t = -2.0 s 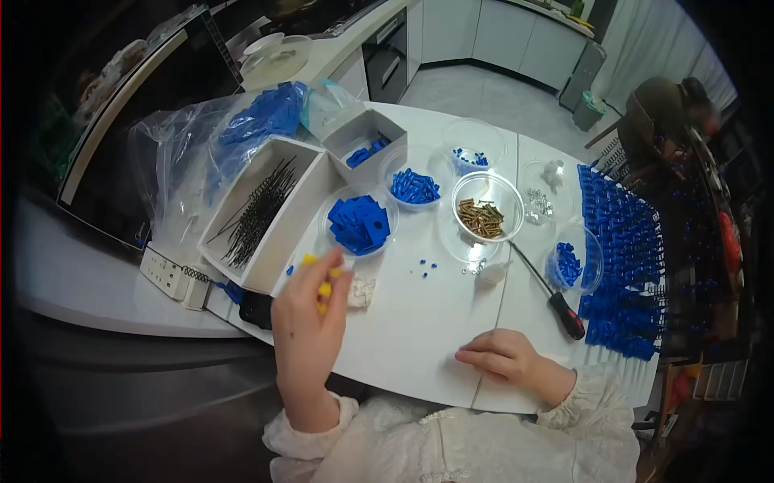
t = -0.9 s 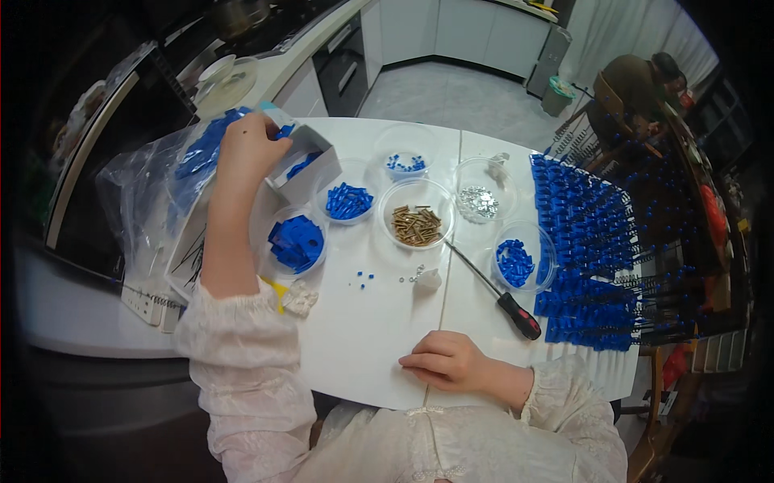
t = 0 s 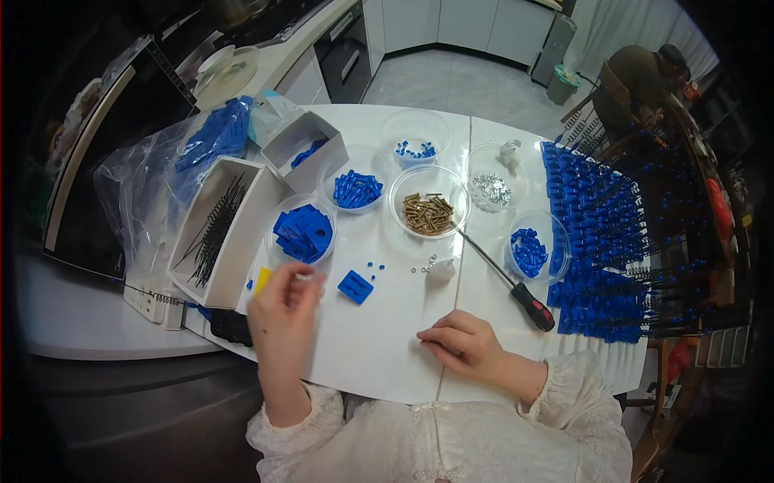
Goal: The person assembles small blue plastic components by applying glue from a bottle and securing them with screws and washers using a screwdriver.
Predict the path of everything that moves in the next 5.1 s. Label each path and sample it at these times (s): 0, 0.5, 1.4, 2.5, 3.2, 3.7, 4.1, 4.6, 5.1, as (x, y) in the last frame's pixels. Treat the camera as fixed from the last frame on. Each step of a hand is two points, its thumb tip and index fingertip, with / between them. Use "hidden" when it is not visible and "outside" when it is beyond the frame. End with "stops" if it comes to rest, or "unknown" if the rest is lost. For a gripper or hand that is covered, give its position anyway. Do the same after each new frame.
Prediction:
blue plate with round hole: hidden (306, 222) (385, 329) (385, 328) (382, 334) (378, 321) (386, 304) (378, 304) (380, 308)
white glue bottle: (440, 270) (440, 270) (470, 290) (460, 281) (457, 278) (439, 298) (435, 292) (447, 286) (445, 290)
left hand: (321, 283)/(309, 274) (309, 237)/(299, 227) (362, 345)/(375, 332) (403, 455)/(420, 434) (382, 343)/(378, 320) (381, 316)/(373, 304) (375, 313)/(378, 282) (361, 308)/(364, 288) (362, 310)/(362, 302)
right hand: (431, 349)/(425, 339) (438, 328)/(439, 314) (450, 302)/(471, 281) (453, 298)/(452, 274) (472, 282)/(450, 267) (437, 318)/(444, 278) (439, 309)/(439, 272) (449, 305)/(453, 272) (447, 307)/(450, 276)

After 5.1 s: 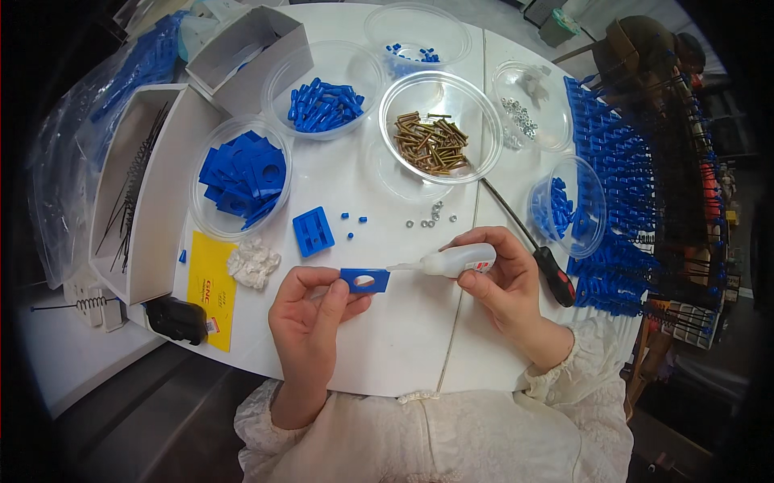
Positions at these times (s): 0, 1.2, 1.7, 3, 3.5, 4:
blue plate with round hole: (364, 280) (394, 298) (389, 289) (385, 283) (385, 281) hidden
white glue bottle: (461, 260) (453, 289) (456, 284) (447, 297) (452, 295) (472, 295)
left hand: (338, 286)/(337, 272) (363, 304)/(366, 286) (362, 300)/(362, 280) (355, 294)/(357, 272) (353, 292)/(356, 269) unknown
right hand: (459, 280)/(462, 235) (449, 307)/(458, 269) (452, 301)/(460, 266) (445, 313)/(450, 279) (448, 312)/(455, 277) (467, 313)/(477, 279)

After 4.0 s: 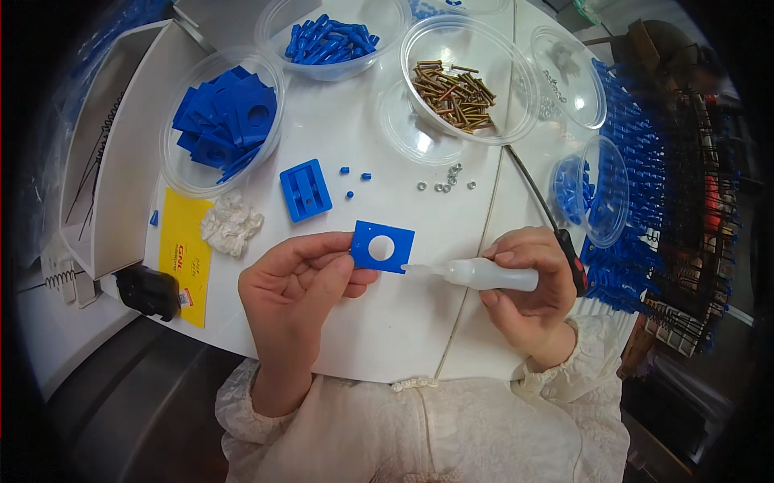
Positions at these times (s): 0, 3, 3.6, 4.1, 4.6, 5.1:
blue plate with round hole: hidden hidden (377, 245) (391, 256) (392, 254) (385, 248)
white glue bottle: (489, 274) (490, 266) (484, 258) (471, 262) (469, 269) (509, 231)
right hand: (480, 294)/(499, 257) (475, 280)/(498, 252) (478, 275)/(499, 249) (466, 274)/(484, 248) (465, 283)/(482, 251) (494, 255)/(516, 208)

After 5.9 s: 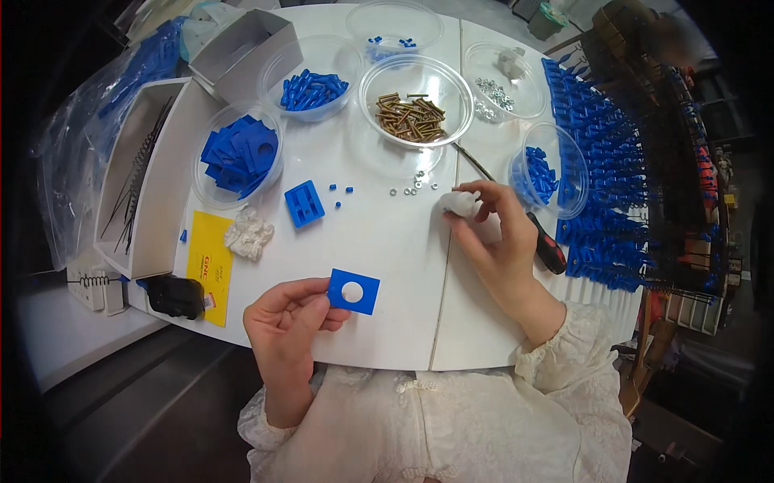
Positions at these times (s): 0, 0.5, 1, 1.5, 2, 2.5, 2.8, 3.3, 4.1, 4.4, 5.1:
blue plate with round hole: (353, 291) (310, 305) (285, 306) (288, 335) (354, 334) (400, 336) (414, 334) stops
white glue bottle: (460, 203) (460, 181) (444, 167) stops
crumpled white tissue: (249, 233) (249, 233) (249, 233) (248, 236) (404, 294) (426, 334) (431, 332) (423, 330) (449, 323) (430, 329) (421, 328)
left hand: (319, 297)/(323, 279) (280, 312)/(281, 295) (257, 315)/(256, 297) (261, 344)/(259, 326) (319, 337)/(323, 318) (373, 342)/(379, 323) (386, 342)/(395, 322) unknown
right hand: (459, 218)/(470, 191) (457, 197)/(476, 164) (462, 195)/(504, 167) (278, 261)/(254, 241) (406, 306)/(394, 283) (442, 340)/(436, 332) (444, 340)/(449, 341) (436, 344)/(441, 345) (458, 336)/(460, 331) (445, 340)/(444, 337) (438, 336)/(440, 334)

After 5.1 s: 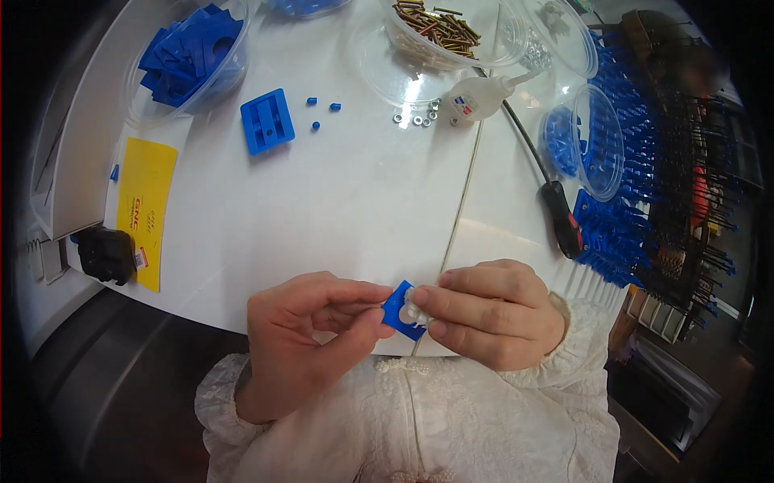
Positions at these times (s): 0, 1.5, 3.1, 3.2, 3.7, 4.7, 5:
blue slotted plastic block: (267, 121) (267, 121) (264, 124) (264, 123) (295, 226) (383, 253) (377, 254)
blue plate with round hole: (404, 310) (225, 307) (412, 250) (413, 249) (432, 223) (441, 274) (430, 278)
crumpled white tissue: (415, 309) (193, 217) stops
left hand: (376, 314)/(383, 291) (186, 319)/(178, 301) (271, 153)/(238, 104) (272, 152)/(241, 102) (324, 262)/(284, 186) (335, 262)/(371, 215) (342, 257)/(390, 206)
right hand: (435, 321)/(447, 326) (293, 296)/(265, 278) (458, 252)/(356, 237) (457, 252)/(357, 237) (470, 231)/(377, 211) (472, 315)/(417, 220) (456, 301)/(432, 243)

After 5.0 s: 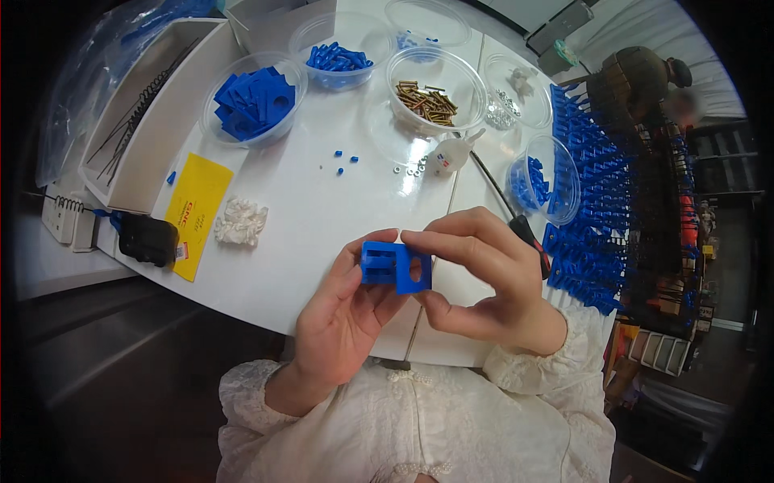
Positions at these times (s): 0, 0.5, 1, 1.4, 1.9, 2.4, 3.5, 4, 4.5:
blue slotted plastic block: (379, 263) (385, 269) (379, 267) (381, 274) (381, 278) (379, 281) (371, 283) stops
blue plate with round hole: (414, 268) (407, 271) (402, 270) (397, 273) (406, 268) (404, 272) (413, 265) stops
left hand: (354, 261)/(389, 232) (371, 268)/(405, 242) (367, 269)/(400, 246) (364, 268)/(398, 244) (359, 273)/(390, 248) (356, 269)/(385, 251) (339, 274)/(371, 252) (341, 279)/(369, 251) (343, 280)/(369, 251)
right hand: (435, 293)/(413, 237) (436, 294)/(413, 239) (423, 290)/(405, 241) (419, 307)/(403, 246) (419, 310)/(406, 252) (421, 303)/(410, 255) (410, 289)/(411, 266) stops

